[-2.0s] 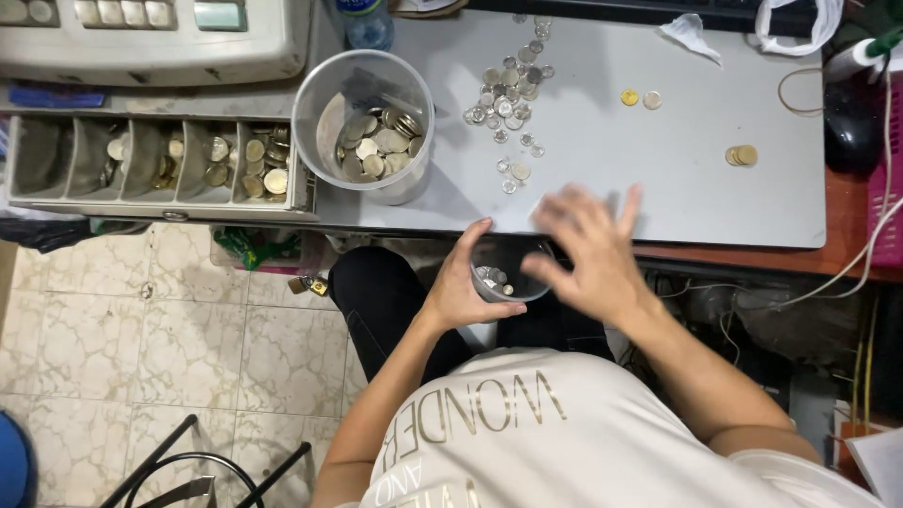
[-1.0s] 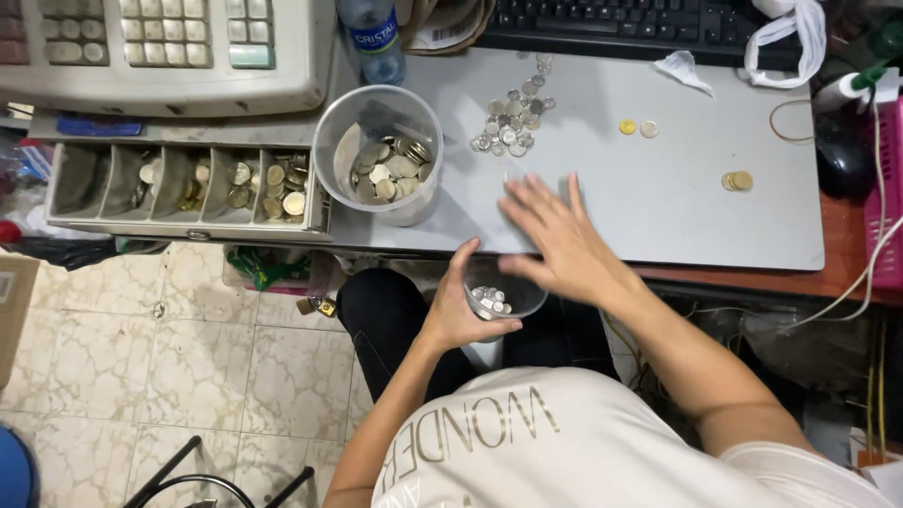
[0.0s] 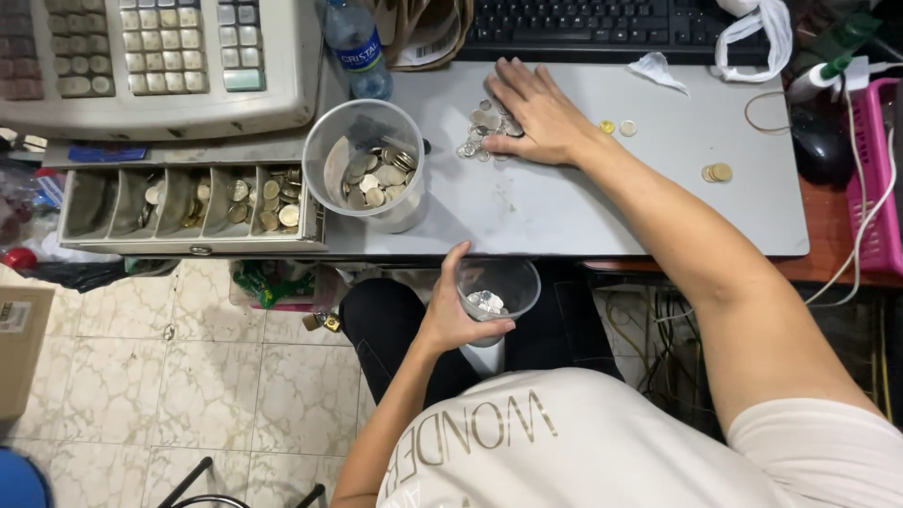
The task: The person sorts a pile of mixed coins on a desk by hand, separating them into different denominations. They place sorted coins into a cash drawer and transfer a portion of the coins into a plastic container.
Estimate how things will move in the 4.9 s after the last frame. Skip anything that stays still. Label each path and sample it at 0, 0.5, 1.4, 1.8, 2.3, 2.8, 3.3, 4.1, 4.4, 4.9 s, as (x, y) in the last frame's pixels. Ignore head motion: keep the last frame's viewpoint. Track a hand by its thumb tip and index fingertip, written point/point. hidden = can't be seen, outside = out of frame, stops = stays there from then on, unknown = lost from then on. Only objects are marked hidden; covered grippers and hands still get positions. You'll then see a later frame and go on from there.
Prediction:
pile of silver coins: (491, 130) (484, 171) (464, 170) stops
right hand: (483, 144)/(487, 76) (519, 264)/(508, 175) (518, 298)/(520, 229) (524, 326)/(511, 263) (529, 303)/(529, 260) (526, 310)/(514, 256) (494, 297)/(495, 230) (486, 279)/(492, 226) (485, 290)/(484, 235) (493, 286)/(487, 236)

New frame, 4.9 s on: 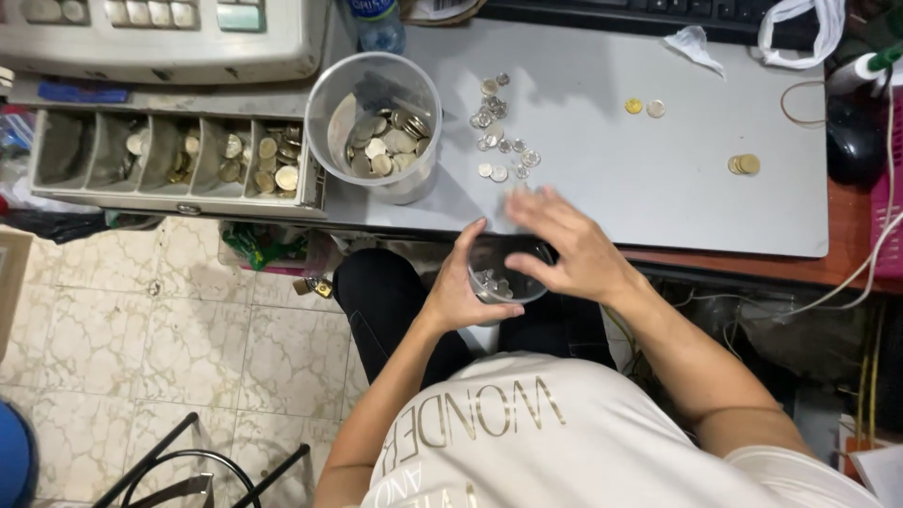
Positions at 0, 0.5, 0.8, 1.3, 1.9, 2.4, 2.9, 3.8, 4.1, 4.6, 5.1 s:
pile of silver coins: (498, 137) (498, 137) (498, 137) (498, 137) (498, 137) (498, 137) (488, 113) (499, 166) stops
right hand: (504, 265)/(502, 211) (513, 239)/(523, 176) (509, 249)/(507, 201) (489, 252)/(489, 186) (485, 251)/(498, 184) (482, 280)/(484, 221) (496, 141)/(505, 66) (528, 240)/(542, 189) (510, 256)/(516, 195) (498, 253)/(512, 184) (517, 255)/(523, 189)

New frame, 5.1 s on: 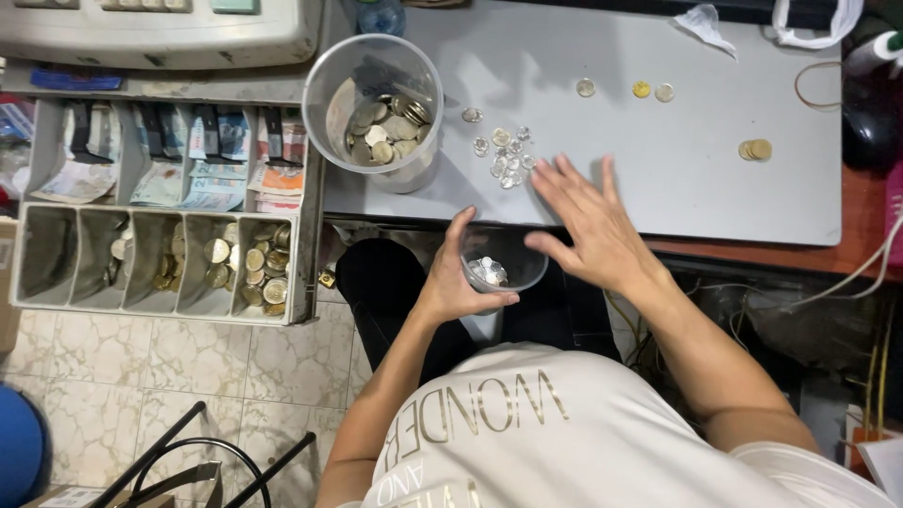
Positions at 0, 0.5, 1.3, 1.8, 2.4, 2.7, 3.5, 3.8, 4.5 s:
small clear plastic cup: (504, 258) (500, 259) (492, 255) (491, 255) (490, 257) (492, 255) (490, 262) (500, 262) (565, 196)
pile of silver coins: (508, 157) (508, 157) (508, 157) (508, 157) (489, 135) (491, 133) hidden hidden hidden
left hand: (515, 300)/(471, 201) (513, 301)/(472, 202) (506, 294)/(456, 201) (506, 302)/(459, 202) (505, 301)/(457, 202) (505, 301)/(455, 200) (514, 311)/(460, 209) (510, 304)/(456, 206) (582, 277)/(527, 141)
right hand: (521, 243)/(528, 176) (516, 267)/(523, 202) (485, 297)/(477, 224) (487, 254)/(494, 187) (452, 219)/(465, 153) (473, 235)/(461, 197) (488, 271)/(479, 212) (527, 171)/(555, 109) (634, 209)/(632, 184)

